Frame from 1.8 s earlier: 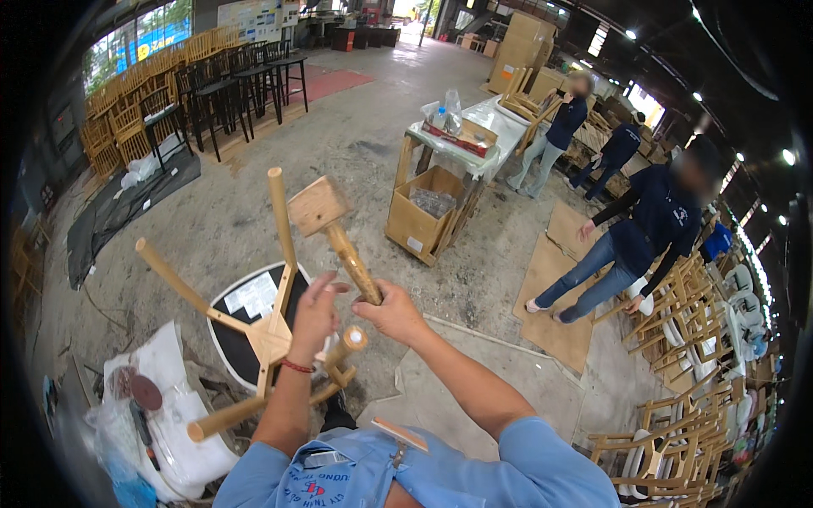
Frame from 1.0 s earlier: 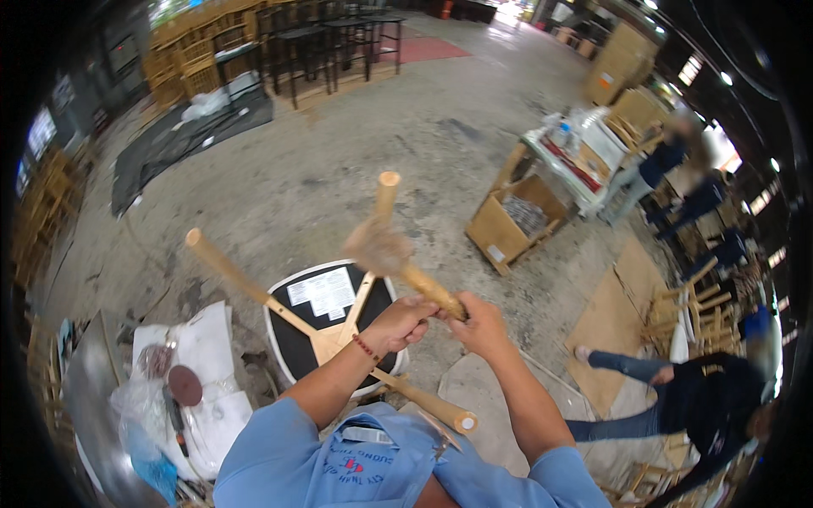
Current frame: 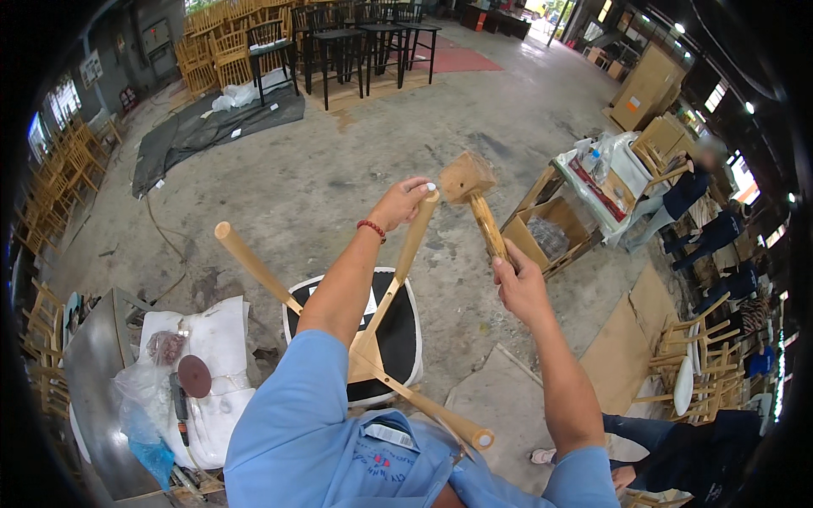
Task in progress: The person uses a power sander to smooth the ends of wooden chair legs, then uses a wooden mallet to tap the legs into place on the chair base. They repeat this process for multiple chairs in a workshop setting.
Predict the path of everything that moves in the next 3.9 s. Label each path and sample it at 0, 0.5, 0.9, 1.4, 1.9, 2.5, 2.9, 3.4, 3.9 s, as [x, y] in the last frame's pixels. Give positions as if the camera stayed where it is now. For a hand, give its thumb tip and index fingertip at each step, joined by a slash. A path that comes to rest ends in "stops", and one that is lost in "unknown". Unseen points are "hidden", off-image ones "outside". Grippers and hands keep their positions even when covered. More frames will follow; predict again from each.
wooden mallet: [480, 206] [553, 44] [502, 257] [478, 211] [561, 273] [353, 342] [233, 255] [241, 241] [258, 248]
small white plastic foot glide: hidden hidden hidden hidden hidden hidden [223, 410] [194, 237] [222, 224]
left hand: [429, 187]/[434, 185] [417, 193]/[425, 191] [417, 197]/[422, 194] [420, 201]/[426, 199] [429, 316]/[427, 321] [364, 410]/[388, 410] [258, 387]/[263, 360] [207, 229]/[212, 220] [233, 220]/[245, 211]
right hand: [497, 259]/[497, 241] [551, 158]/[557, 126] [531, 285]/[536, 267] [508, 254]/[517, 227] [536, 350]/[543, 345] [385, 423]/[388, 406] [260, 373]/[278, 357] [247, 326]/[261, 318] [271, 317]/[283, 315]

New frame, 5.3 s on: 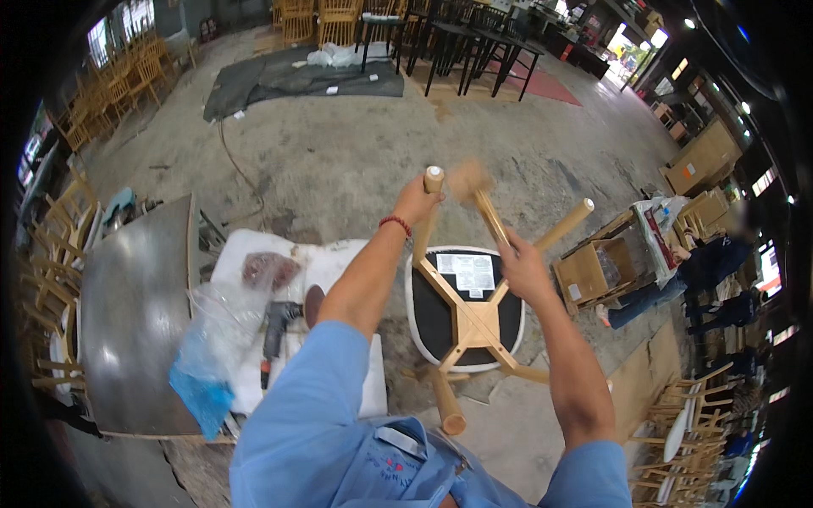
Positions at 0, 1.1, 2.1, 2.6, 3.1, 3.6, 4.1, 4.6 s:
wooden mallet: [484, 206] [535, 446] [549, 459] [541, 455] [517, 454] hidden [513, 463] [337, 400]
small white plastic foot glide: hidden hidden [493, 499] [463, 424] stops
left hand: [441, 197]/[430, 178] [406, 402]/[405, 401] [484, 487]/[483, 475] [451, 397]/[460, 388] [453, 400]/[462, 387] [459, 408]/[452, 382] [441, 404]/[432, 390] [209, 337]/[213, 329]
right hand: [512, 237]/[519, 219] [488, 468]/[488, 473] [498, 489]/[498, 487] [508, 489]/[510, 472] [519, 483]/[526, 456] outside/[659, 497] [523, 486]/[526, 470] [366, 435]/[367, 417]

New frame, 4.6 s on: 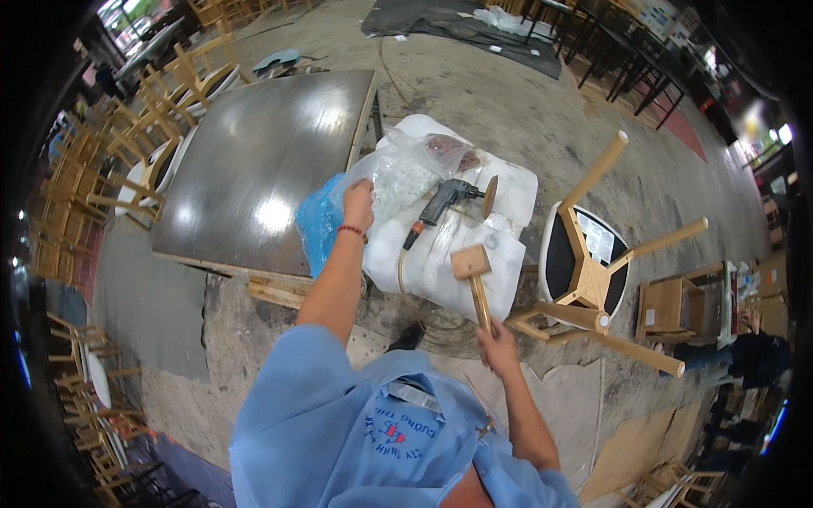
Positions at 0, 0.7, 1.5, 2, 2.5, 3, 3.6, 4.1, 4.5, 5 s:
wooden mallet: [476, 282] [456, 253] stops
wooden chair with white seat: [588, 279] [588, 279] [593, 284] [627, 335] [589, 497] outside outside hidden hidden hidden
left hand: [368, 180]/[372, 176] [462, 329]/[463, 323] [628, 274]/[623, 260] [710, 359]/[713, 351] outside outside outside [508, 443]/[512, 428] [310, 443]/[309, 435] [210, 399]/[213, 396]
right hand: [479, 331]/[482, 317] [476, 326]/[479, 322] [424, 484]/[414, 483] [514, 491]/[506, 489] outside outside outside outside [438, 439]/[438, 437] [307, 366]/[309, 363]

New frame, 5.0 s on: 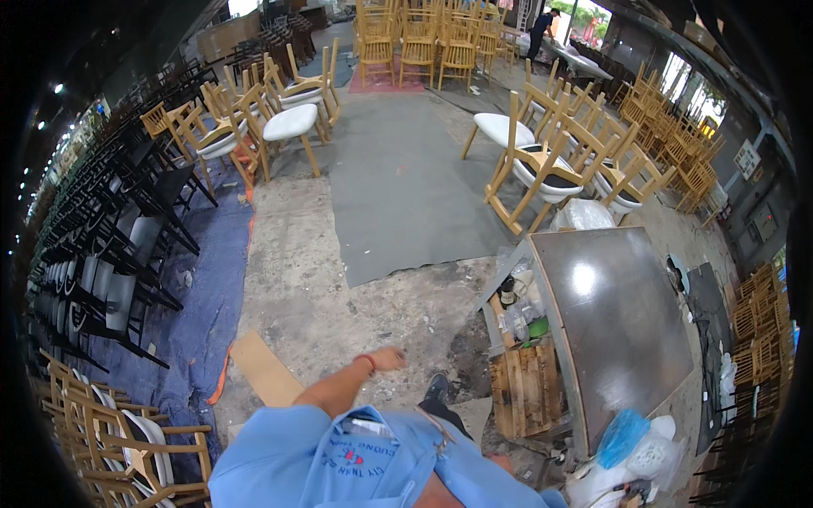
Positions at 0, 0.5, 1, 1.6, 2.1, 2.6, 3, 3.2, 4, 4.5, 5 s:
wooden chair with white seat: [549, 169] [549, 169] [549, 169] [535, 175] [483, 145] [480, 154] [567, 226] [609, 240] [676, 266] [690, 283] [696, 279]
left hand: [411, 366]/[406, 360] [371, 319]/[367, 317] [379, 184]/[377, 188] [379, 234]/[373, 236] [408, 135]/[411, 142] [363, 29]/[362, 22] [541, 18]/[542, 4] [713, 52]/[730, 62] [647, 160]/[650, 158] [656, 224]/[656, 216] [667, 220]/[664, 211]
right hand: [483, 453]/[482, 450] [483, 276]/[482, 277] [544, 187]/[558, 195] [513, 149]/[514, 148] [545, 63]/[545, 65] [643, 95]/[637, 99] [719, 260]/[712, 257] [652, 349]/[660, 337] [702, 332]/[708, 334] [710, 333]/[717, 337] [710, 346]/[713, 348]

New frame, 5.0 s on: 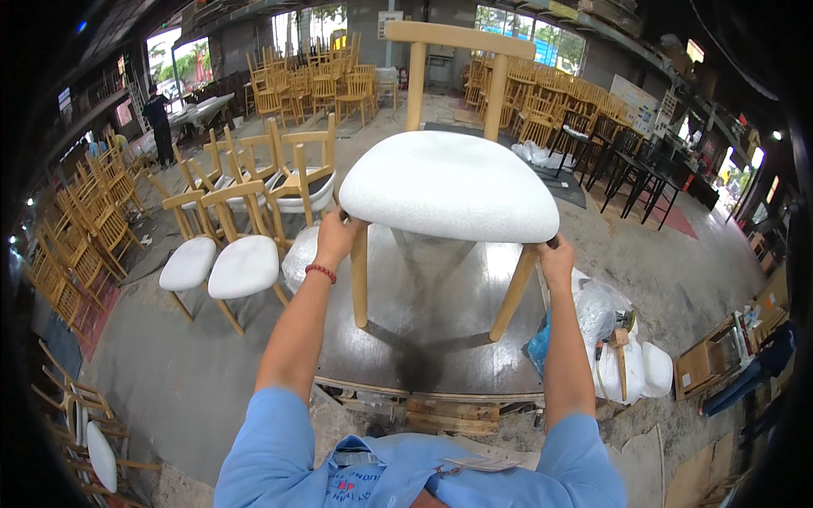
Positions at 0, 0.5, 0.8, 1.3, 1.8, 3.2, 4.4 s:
wooden chair with white seat: [447, 188] [451, 188] [459, 188] [363, 189] [363, 215] [443, 177] [427, 204]
left hand: [370, 217]/[358, 207] [371, 217]/[360, 210] [380, 210]/[371, 200] [355, 196]/[348, 191] [358, 214]/[347, 210] [389, 207]/[393, 199] [335, 246]/[336, 237]
right hand: [537, 241]/[541, 234] [535, 239]/[537, 239] [539, 251]/[545, 246] [526, 438]/[524, 438] [510, 382]/[513, 377] [499, 256]/[502, 255] [497, 302]/[499, 295]

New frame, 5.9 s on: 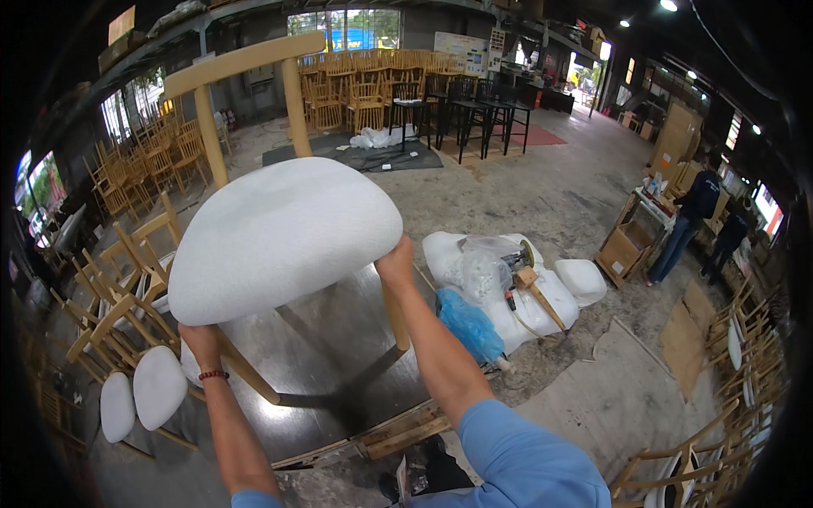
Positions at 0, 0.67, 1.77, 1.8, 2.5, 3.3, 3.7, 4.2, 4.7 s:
wooden chair with white seat: [286, 241] [360, 315] [565, 367] [565, 360] [590, 250] [587, 259] stops
left hand: [197, 306]/[195, 300] [339, 456]/[322, 424] [707, 154]/[703, 158] [707, 158]/[703, 161] [643, 182]/[641, 180] [591, 273]/[591, 262] [530, 297]/[524, 296] [517, 299]/[519, 304] [500, 301]/[492, 299]

